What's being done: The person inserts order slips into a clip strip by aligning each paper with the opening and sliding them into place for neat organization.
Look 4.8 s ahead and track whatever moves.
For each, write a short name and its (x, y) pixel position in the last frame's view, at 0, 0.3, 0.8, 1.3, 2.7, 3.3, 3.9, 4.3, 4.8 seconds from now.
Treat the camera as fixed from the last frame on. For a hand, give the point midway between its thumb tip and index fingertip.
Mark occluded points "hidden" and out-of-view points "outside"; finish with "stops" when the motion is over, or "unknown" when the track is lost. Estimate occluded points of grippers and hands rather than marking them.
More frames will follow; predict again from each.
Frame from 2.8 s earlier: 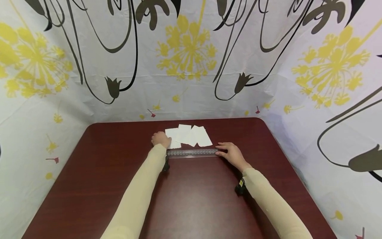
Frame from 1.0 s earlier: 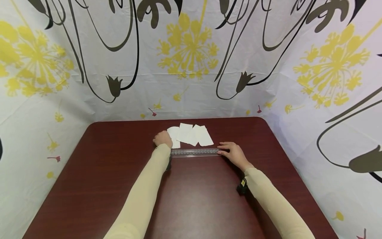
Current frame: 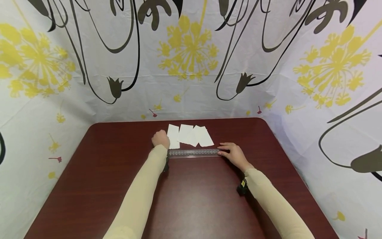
white paper order slip: (173, 136) (171, 133) (170, 132) (162, 132) (146, 154) (146, 164) (148, 167) (151, 165) (152, 165)
left hand: (168, 137) (168, 135) (166, 134) (158, 132) (142, 156) (141, 167) (144, 170) (146, 168) (149, 167)

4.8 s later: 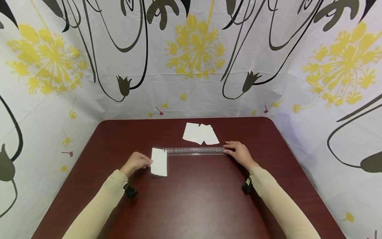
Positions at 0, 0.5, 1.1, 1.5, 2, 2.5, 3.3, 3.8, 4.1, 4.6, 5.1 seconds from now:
white paper order slip: (159, 162) (160, 163) (159, 163) (160, 163) (160, 163) (160, 163) (162, 163) (164, 163) (166, 163) (168, 163) (170, 163)
left hand: (155, 163) (156, 164) (155, 161) (160, 156) (166, 164) (166, 169) (168, 170) (170, 171) (172, 170) (174, 170) (177, 170)

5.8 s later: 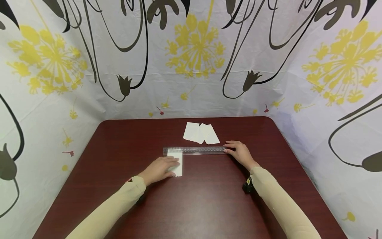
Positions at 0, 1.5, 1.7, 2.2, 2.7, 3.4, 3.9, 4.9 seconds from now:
white paper order slip: (175, 162) (182, 162) (183, 162) (184, 163) (186, 162) (187, 162) stops
left hand: (181, 169) (188, 169) (189, 169) (191, 169) (192, 169) (194, 169) unknown

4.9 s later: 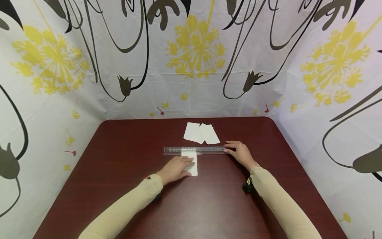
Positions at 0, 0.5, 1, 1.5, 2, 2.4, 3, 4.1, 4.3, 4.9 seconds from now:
white paper order slip: (189, 162) (190, 162) (194, 162) (198, 162) (200, 162) (203, 162) hidden (211, 162) (212, 162) (215, 162)
left hand: (196, 169) (197, 169) (201, 169) (205, 169) (208, 169) (211, 168) unknown

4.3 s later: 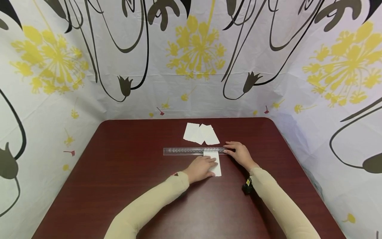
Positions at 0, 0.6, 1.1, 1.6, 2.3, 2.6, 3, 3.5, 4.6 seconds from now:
left hand: (220, 170) (222, 169) (225, 169) (226, 170) (226, 170) (226, 168) (223, 159) (216, 151) (196, 135)

